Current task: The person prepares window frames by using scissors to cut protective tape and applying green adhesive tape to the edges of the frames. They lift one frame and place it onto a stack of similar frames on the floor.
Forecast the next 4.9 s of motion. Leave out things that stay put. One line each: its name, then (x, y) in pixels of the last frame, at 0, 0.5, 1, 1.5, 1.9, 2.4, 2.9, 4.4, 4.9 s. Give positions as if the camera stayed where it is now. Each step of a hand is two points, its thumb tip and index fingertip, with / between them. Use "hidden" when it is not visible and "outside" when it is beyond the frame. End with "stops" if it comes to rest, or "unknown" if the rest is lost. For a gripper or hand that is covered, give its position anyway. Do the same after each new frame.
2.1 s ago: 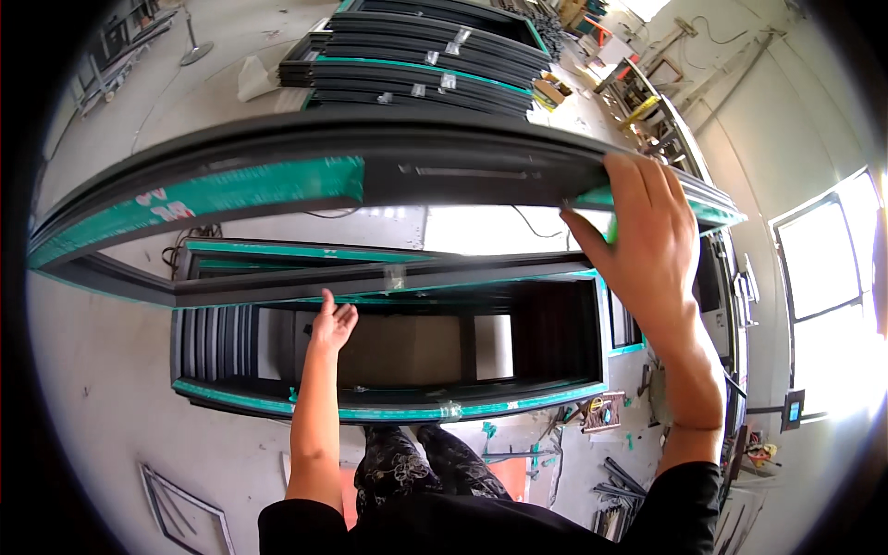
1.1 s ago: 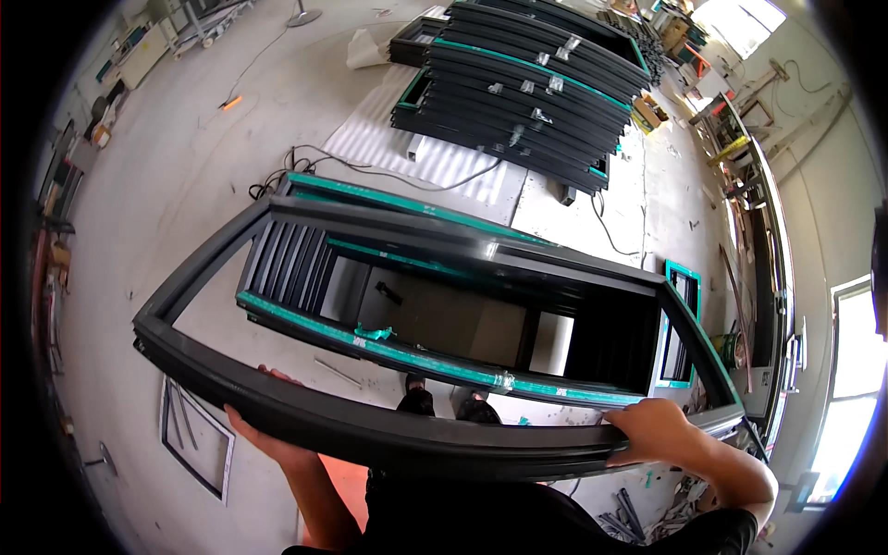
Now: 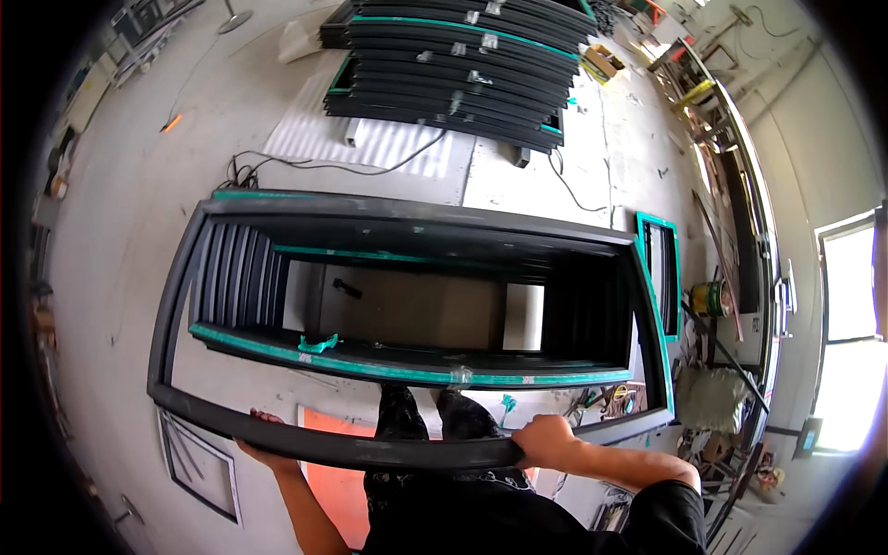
long black window frame: (413, 333) (410, 313) (379, 311) (392, 302) (418, 302) (409, 315) (418, 318) (423, 290) (423, 290)
green roll of clear tape: hidden hidden hidden hidden hidden hidden (494, 413) (436, 447) (411, 435)
left hand: (235, 431)/(251, 412) (284, 412)/(299, 404) (277, 403)/(292, 386) (275, 379)/(299, 357) (292, 386)/(311, 372) (374, 405)/(383, 401) (392, 430)/(409, 437) (409, 447)/(404, 442) (410, 390)/(409, 384)
right hand: (523, 465)/(528, 448) (522, 427)/(524, 416) (524, 428)/(530, 409) (515, 418)/(522, 403) (512, 426)/(520, 409) (497, 439)/(504, 423) (489, 382)/(473, 387) (451, 443)/(429, 435) (426, 432)/(413, 434)

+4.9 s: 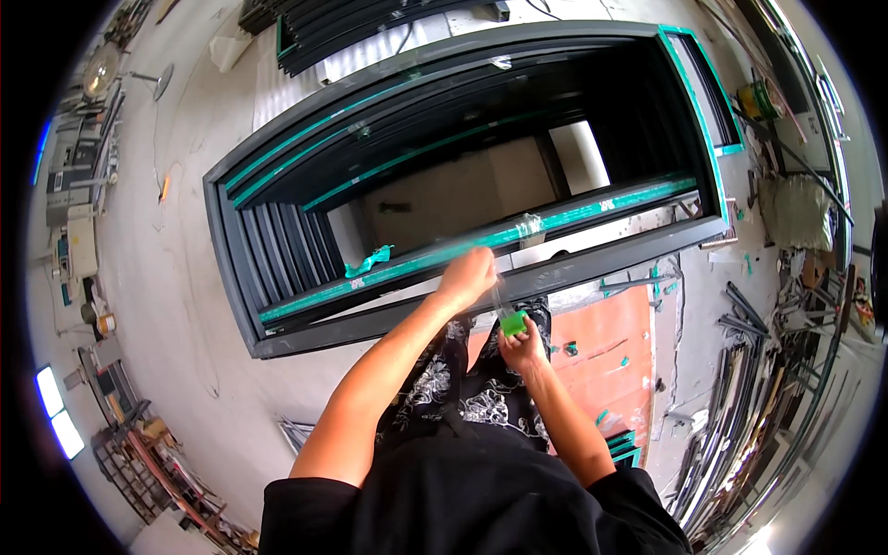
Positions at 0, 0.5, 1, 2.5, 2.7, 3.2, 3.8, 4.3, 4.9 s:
green roll of clear tape: (512, 323) (525, 311) (535, 253) (525, 252) (512, 237) (530, 295) (540, 314) (528, 268) (533, 258)
left hand: (488, 270)/(483, 263) (524, 249)/(522, 244) (528, 262)/(525, 256) (538, 264)/(517, 256) (515, 229)/(512, 246) (540, 310)/(533, 288) (539, 308)/(533, 298) (521, 272)/(523, 264) (535, 273)/(525, 248)
right hand: (526, 314)/(513, 321) (541, 308)/(524, 309) (543, 254)/(525, 254) (544, 304)/(550, 289) (533, 295)/(540, 277) (552, 297)/(527, 296) (564, 300)/(543, 301) (539, 266)/(527, 269) (552, 270)/(534, 273)

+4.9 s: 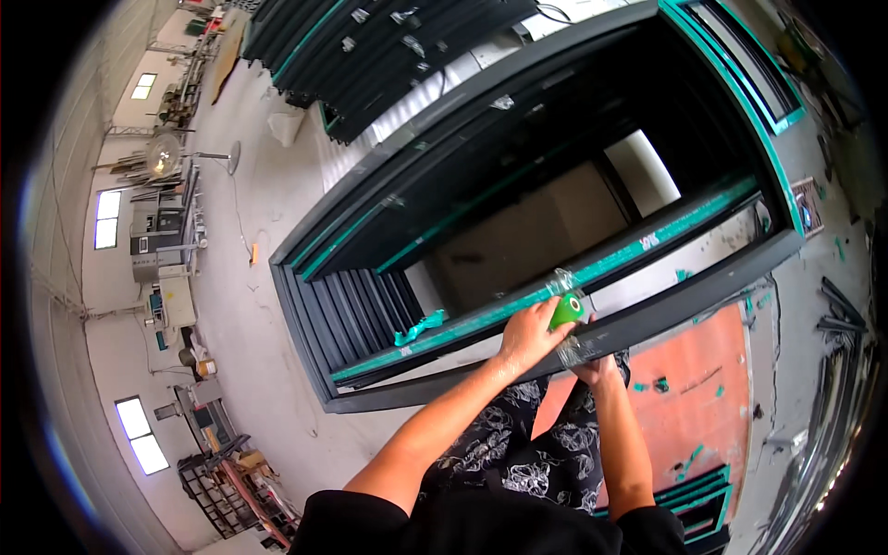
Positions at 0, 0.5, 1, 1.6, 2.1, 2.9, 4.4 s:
green roll of clear tape: (566, 311) (558, 371) (579, 380) (569, 316) (553, 310) (563, 371) (694, 342)
left hand: (570, 328)/(556, 301) (557, 386)/(562, 355) (550, 337)/(550, 318) (571, 326)/(573, 301) (545, 309)/(549, 291) (567, 378)/(569, 359) (469, 397)/(446, 375)
right hand: (596, 316)/(576, 323) (592, 359)/(560, 365) (595, 373)/(581, 375) (588, 307)/(554, 307) (581, 310)/(561, 321) (587, 354)/(559, 354) (692, 305)/(690, 315)

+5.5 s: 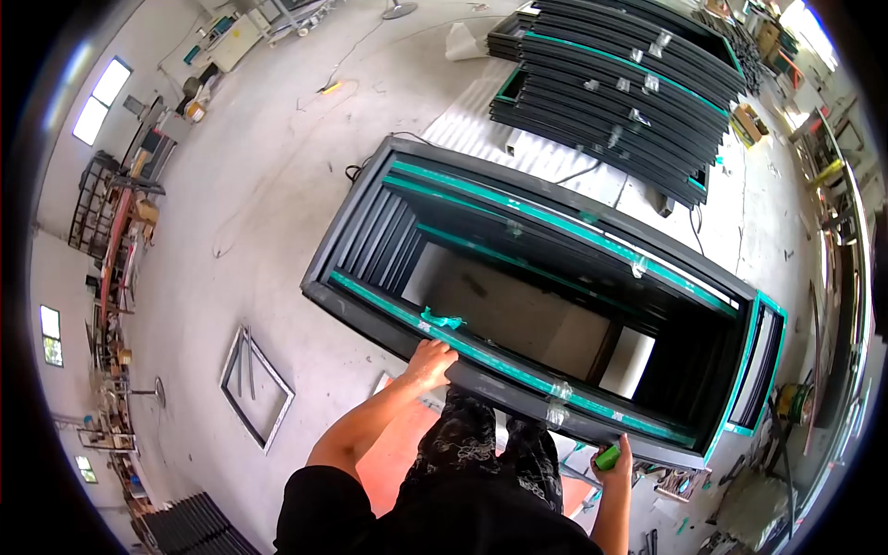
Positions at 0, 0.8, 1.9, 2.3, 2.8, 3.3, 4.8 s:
long black window frame: (527, 298) (572, 288) hidden hidden hidden hidden hidden
green roll of clear tape: (608, 456) (552, 525) hidden hidden hidden outside outside
left hand: (447, 381)/(451, 362) (459, 344)/(456, 315) (620, 482)/(624, 472) (646, 516)/(646, 513) outside outside outside
right hand: (627, 434)/(610, 444) (572, 515)/(560, 512) unknown

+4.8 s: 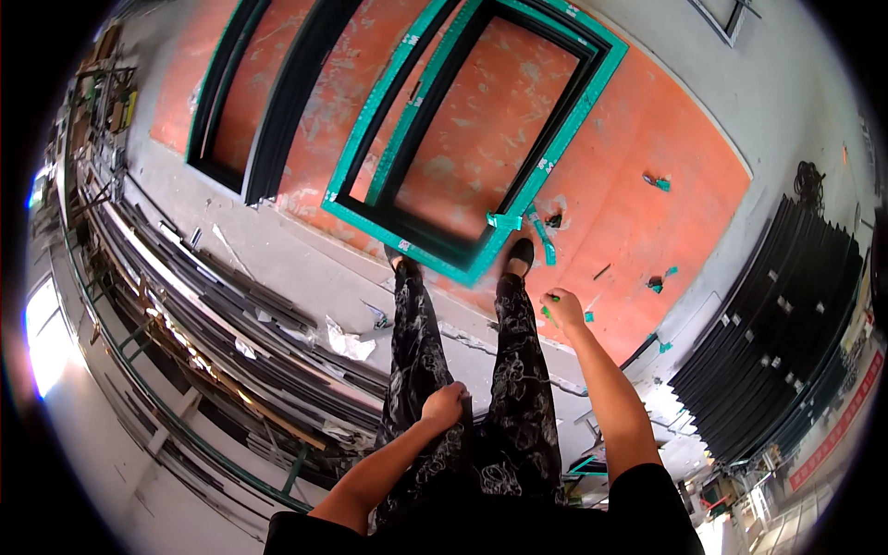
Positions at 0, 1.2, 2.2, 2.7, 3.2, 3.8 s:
green roll of clear tape: (549, 307) hidden (515, 256) hidden hidden hidden
green-edged window frame: (479, 125) (479, 125) (479, 125) (462, 150) (471, 156) (488, 133)
strip of green protective film: (505, 221) (590, 285) hidden hidden hidden hidden
left hand: (463, 395)/(462, 395) (414, 365)/(394, 356) (404, 366)/(386, 359) (406, 367)/(386, 359) (405, 365)/(388, 358) (405, 339)/(387, 334)
right hand: (543, 298)/(544, 301) (604, 311)/(609, 314) (518, 251)/(520, 238) (454, 277)/(456, 260) (448, 270)/(451, 269) (499, 296)/(499, 291)

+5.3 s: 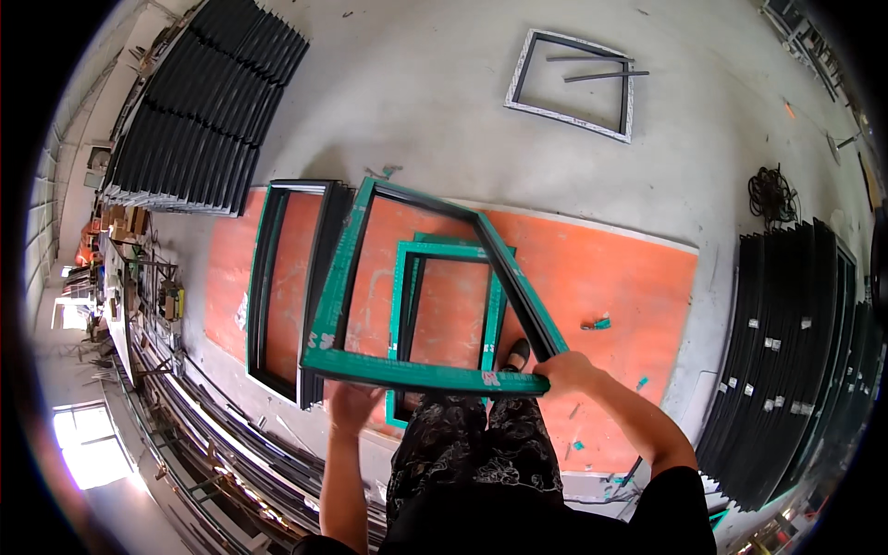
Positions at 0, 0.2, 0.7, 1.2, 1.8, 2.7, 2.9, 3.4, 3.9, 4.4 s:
green roll of clear tape: hidden hidden hidden (513, 331) (550, 343) hidden hidden hidden hidden hidden
green-edged window frame: (430, 289) (431, 299) (423, 308) (414, 315) (434, 297) (814, 296) (824, 319) (833, 342) (830, 336) (819, 329)
left hand: (342, 377)/(364, 362) (302, 331)/(341, 331) (309, 340)/(324, 358) (309, 300)/(301, 312) (309, 266)/(305, 280) (789, 151)/(770, 151) (816, 188)/(802, 186) (845, 239)/(837, 236) (842, 243)/(833, 240) (826, 239)/(818, 235)
right hand: (548, 397)/(539, 378) (544, 408)/(540, 390) (517, 333)/(536, 325) (488, 323)/(503, 327) (526, 329)/(541, 331) (765, 432)/(760, 443) (775, 435)/(768, 448) (798, 426)/(787, 443) (812, 408)/(803, 423) (808, 398)/(799, 414)

